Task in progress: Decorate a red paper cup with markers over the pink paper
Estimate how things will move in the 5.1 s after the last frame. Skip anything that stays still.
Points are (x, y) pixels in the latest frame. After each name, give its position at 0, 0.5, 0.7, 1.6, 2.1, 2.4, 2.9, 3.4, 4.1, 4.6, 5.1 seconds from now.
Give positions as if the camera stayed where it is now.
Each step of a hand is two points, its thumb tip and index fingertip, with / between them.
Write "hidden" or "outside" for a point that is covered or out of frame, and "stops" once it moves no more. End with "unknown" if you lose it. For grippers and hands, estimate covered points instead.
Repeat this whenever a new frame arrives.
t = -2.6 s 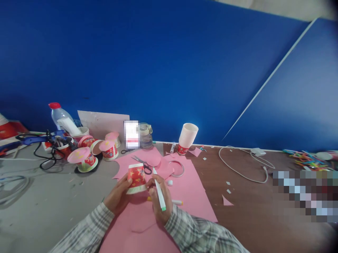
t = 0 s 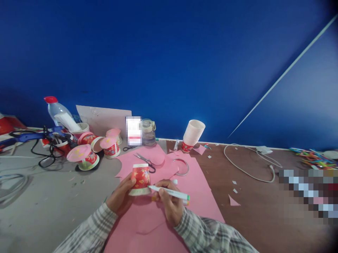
red patterned paper cup: (140, 179) (141, 179) (141, 180) (141, 179) (142, 180) (142, 180) (142, 179) (142, 180) (141, 181) (137, 185) (135, 191)
white marker with green end: (170, 193) (169, 194) (170, 193) (170, 191) (171, 190) (170, 192) (170, 192) (170, 191) (175, 185) (165, 182) (170, 185)
right hand: (160, 189)/(156, 188) (158, 190)/(154, 190) (161, 189)/(156, 189) (160, 188)/(156, 188) (161, 187)/(157, 188) (160, 191)/(156, 192) (160, 190)/(156, 192) (161, 189)/(156, 191) (167, 179)/(160, 172) (163, 178)/(158, 172) (160, 182)/(159, 171)

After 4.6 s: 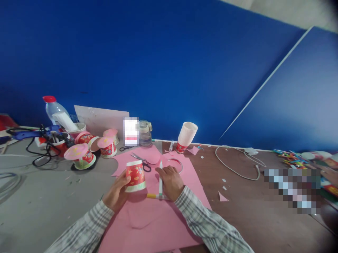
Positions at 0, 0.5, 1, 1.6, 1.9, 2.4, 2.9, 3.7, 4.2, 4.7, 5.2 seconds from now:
white marker with green end: (161, 180) (165, 182) (166, 180) (171, 177) (173, 177) (173, 184) (170, 191) (167, 192) (165, 214) (161, 210) (168, 175)
pale yellow-green marker cap: hidden hidden hidden hidden hidden (125, 182) (141, 194) (143, 198) (139, 202) (135, 206) (130, 212)
left hand: (130, 178)/(134, 166) (130, 181)/(135, 167) (132, 179)/(137, 167) (140, 185)/(139, 167) (129, 179)/(127, 162) (125, 186)/(122, 168) (139, 196)/(144, 183) (143, 203)/(149, 187) (149, 228)/(153, 229) (149, 231)/(156, 222) (127, 193)/(127, 171)
right hand: (159, 176)/(154, 170) (156, 179)/(155, 169) (156, 178)/(156, 168) (162, 171)/(159, 165) (165, 172)/(163, 163) (173, 179)/(162, 178) (168, 188)/(163, 190) (161, 190)/(157, 192) (158, 210)/(153, 219) (156, 205)/(150, 217) (167, 169)/(163, 176)

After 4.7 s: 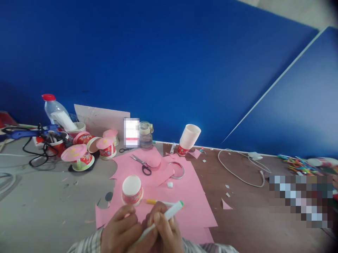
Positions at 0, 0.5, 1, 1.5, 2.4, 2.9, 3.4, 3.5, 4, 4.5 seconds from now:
white marker with green end: (162, 220) (170, 182) (167, 182) (172, 185) (166, 197) (164, 194) (162, 192) (162, 188) (170, 173) (166, 181)
pale yellow-green marker cap: (134, 216) (128, 222) (138, 213) (146, 205) (148, 205) (148, 201) (148, 199) (150, 192) (166, 187) (178, 183)
left hand: (148, 243)/(156, 234) (126, 200)/(126, 176) (129, 224)/(133, 227) (147, 208)/(149, 209) (144, 212)/(151, 199) unknown
right hand: (157, 215)/(150, 228) (169, 174)/(164, 182) (165, 176)/(161, 182) (170, 177)/(167, 187) (163, 191)/(158, 199) unknown

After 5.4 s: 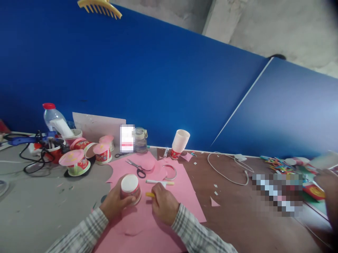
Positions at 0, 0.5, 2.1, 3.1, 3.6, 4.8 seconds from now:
white marker with yellow end: (156, 195) (159, 205) (151, 203) (152, 198) stops
bright yellow marker cap: (150, 195) (149, 186) hidden hidden hidden hidden
right hand: (154, 200)/(150, 197) (150, 191)/(149, 191) (146, 198)/(142, 193) stops

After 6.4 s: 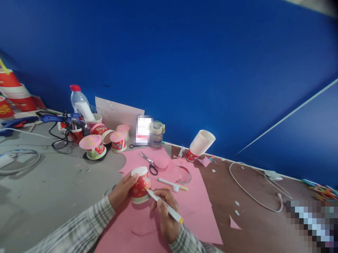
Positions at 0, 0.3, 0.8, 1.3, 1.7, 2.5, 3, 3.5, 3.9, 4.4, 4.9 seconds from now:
white marker with yellow end: (165, 206) (165, 206) (166, 205) (167, 206) (165, 207) (165, 208) (165, 209) (169, 211) (166, 212) stops
right hand: (159, 198)/(154, 195) (159, 198)/(154, 196) (160, 197)/(155, 195) (160, 197)/(155, 195) (159, 198)/(153, 196) (158, 200)/(153, 197) (159, 200)/(153, 196) (165, 205)/(157, 200) (159, 205)/(153, 201) stops

